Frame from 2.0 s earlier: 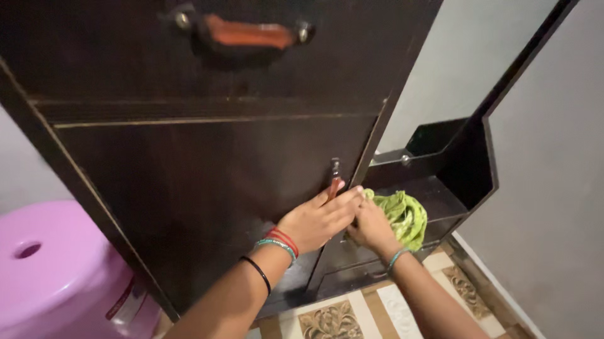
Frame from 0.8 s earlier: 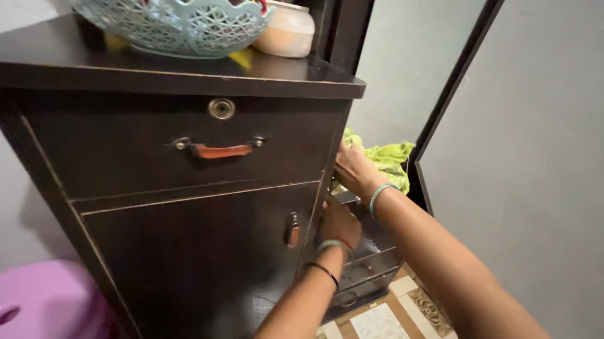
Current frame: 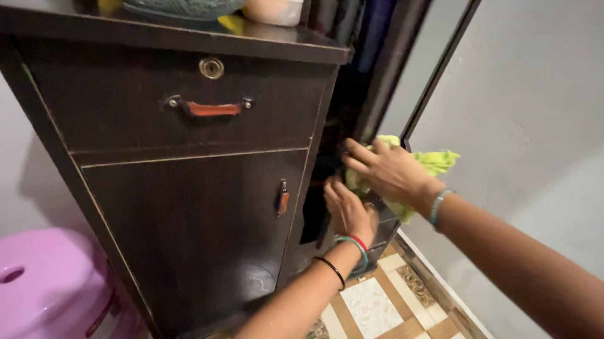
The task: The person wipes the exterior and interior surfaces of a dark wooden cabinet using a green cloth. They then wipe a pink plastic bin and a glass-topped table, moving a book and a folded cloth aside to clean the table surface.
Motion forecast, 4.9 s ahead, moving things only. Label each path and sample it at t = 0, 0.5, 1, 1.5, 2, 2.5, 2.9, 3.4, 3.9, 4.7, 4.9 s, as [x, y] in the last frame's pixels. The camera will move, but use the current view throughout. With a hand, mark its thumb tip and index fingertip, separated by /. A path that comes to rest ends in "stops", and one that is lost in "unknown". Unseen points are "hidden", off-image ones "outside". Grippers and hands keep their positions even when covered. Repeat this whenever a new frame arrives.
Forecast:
green cloth: [404, 171] [508, 213] [566, 242] [413, 261] [304, 243] [326, 224] [360, 209] [349, 202] [333, 215] [321, 211] [322, 237]
tall dark mirrored cabinet door: [420, 75] [494, 100] [522, 101] [439, 164] stops
left hand: [368, 204]/[336, 174] [443, 239]/[441, 201] [476, 236]/[497, 203] [400, 198]/[403, 190] [322, 218]/[300, 216] [320, 200]/[312, 200] [361, 203]/[347, 188] [354, 215]/[344, 195] [339, 248]/[328, 225] [306, 217]/[303, 196] [310, 238]/[306, 224]
right hand: [367, 176]/[345, 152] [482, 206]/[459, 174] [531, 216]/[525, 177] [407, 219]/[420, 200] [306, 262]/[303, 232] [314, 214]/[312, 203] [350, 191]/[357, 173] [346, 183]/[347, 172] [326, 206]/[322, 194] [297, 153]/[291, 144] [300, 181]/[290, 176]

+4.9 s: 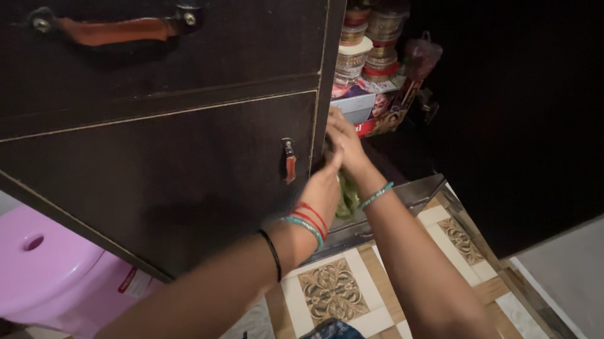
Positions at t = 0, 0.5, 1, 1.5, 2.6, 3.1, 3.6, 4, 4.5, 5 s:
green cloth: [345, 193] [356, 180] [365, 161] [423, 133] [371, 156] [372, 156] [498, 49] hidden hidden hidden
left hand: [330, 195]/[328, 176] [344, 192]/[338, 176] [359, 154]/[344, 139] [422, 118]/[417, 108] [361, 156]/[350, 143] [365, 152]/[360, 144] [435, 49]/[433, 40] unknown
right hand: [323, 123]/[312, 117] [343, 137]/[342, 126] [341, 168]/[345, 147] [410, 130]/[421, 112] [355, 164]/[358, 146] [358, 171]/[363, 152] [454, 77]/[451, 59] unknown

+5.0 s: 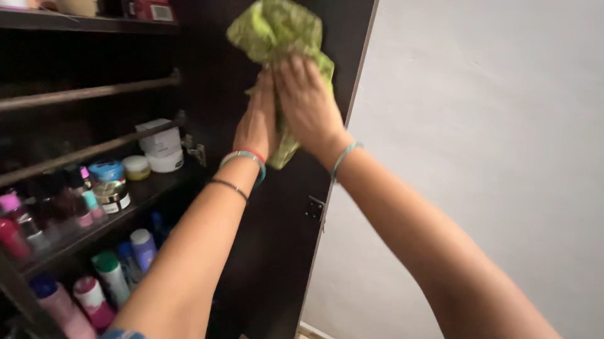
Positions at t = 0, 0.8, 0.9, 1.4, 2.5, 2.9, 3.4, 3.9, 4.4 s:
green cloth: [283, 57] [284, 108] [299, 100] [309, 72] [240, 38] [281, 151] [288, 237] [296, 109] [283, 241]
left hand: [268, 108]/[267, 64] [267, 113]/[268, 102] [278, 126]/[276, 109] [268, 112]/[278, 79] [213, 59]/[205, 23] [265, 173]/[253, 139] [276, 258]/[266, 227] [274, 137]/[257, 103] [268, 262]/[258, 232]
right hand: [286, 103]/[279, 60] [305, 120]/[297, 96] [310, 112]/[302, 88] [338, 94]/[318, 76] unknown

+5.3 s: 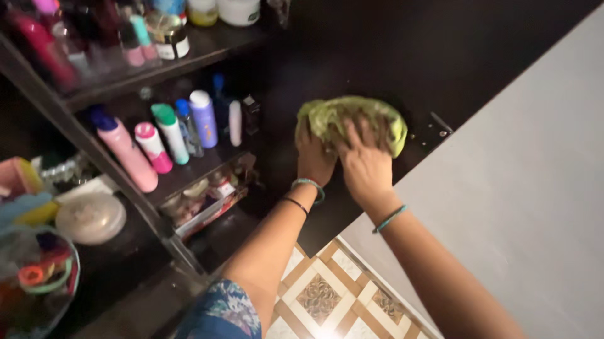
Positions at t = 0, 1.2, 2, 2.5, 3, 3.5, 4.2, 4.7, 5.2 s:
green cloth: [351, 122] [198, 263] [185, 251] [190, 322] [163, 250] outside [282, 123] outside [456, 190]
tall dark mirrored cabinet door: [396, 75] [396, 75] [396, 75] [396, 75] [396, 75] [396, 75] [396, 75] [479, 90] [354, 152]
left hand: [332, 145]/[321, 118] [184, 287]/[169, 263] [180, 261]/[161, 251] [195, 297]/[192, 289] [195, 287]/[174, 247] outside [259, 230]/[262, 161] [541, 186]/outside [370, 251]/[391, 205]
right hand: [346, 154]/[335, 134] [213, 284]/[198, 266] [184, 267]/[179, 254] [222, 300]/[221, 296] [194, 264]/[169, 249] [9, 138]/outside [275, 156]/[290, 105] outside [487, 195]/[489, 167]

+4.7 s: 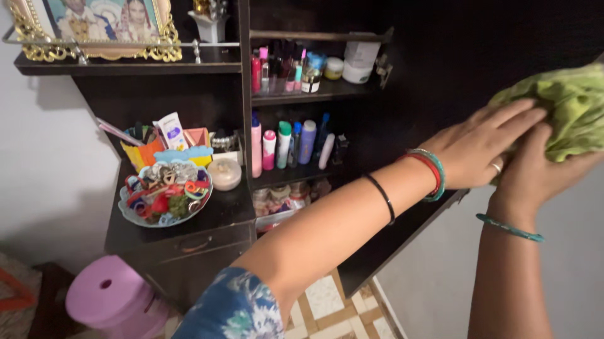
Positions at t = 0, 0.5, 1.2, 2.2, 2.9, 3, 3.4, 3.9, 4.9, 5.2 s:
green cloth: [562, 108] [448, 165] [368, 301] [319, 298] [318, 284] [319, 282] [312, 292] [294, 322] [351, 292] [348, 303]
tall dark mirrored cabinet door: [462, 104] [396, 146] [389, 219] hidden hidden hidden hidden hidden hidden hidden
left hand: [494, 158]/[539, 110] [387, 205]/[405, 173] [342, 300]/[347, 280] [325, 282]/[304, 260] [316, 260]/[311, 259] [314, 265]/[308, 261] [320, 282]/[311, 266] outside/[309, 327] [341, 303]/[343, 296] [335, 308]/[337, 301]
right hand: [537, 129]/[571, 117] [464, 166]/[470, 153] [366, 304]/[374, 294] [302, 278]/[298, 264] [288, 276]/[291, 262] [287, 276]/[290, 261] [303, 290]/[310, 278] [286, 335]/[288, 323] [341, 297]/[342, 289] [338, 304]/[338, 294]

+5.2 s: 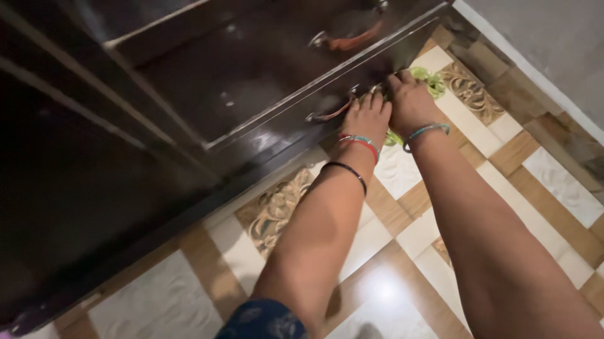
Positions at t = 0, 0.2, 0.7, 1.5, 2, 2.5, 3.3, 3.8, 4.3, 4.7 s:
green cloth: [411, 96] [390, 116] [235, 212] [95, 329] outside outside outside outside [178, 177] outside
left hand: [381, 115]/[384, 101] [359, 137]/[361, 126] [195, 233]/[200, 228] [43, 334]/[37, 311] outside outside outside unknown
right hand: [388, 103]/[387, 83] [366, 129]/[361, 106] [222, 235]/[208, 207] [42, 335]/[21, 306] outside outside outside unknown

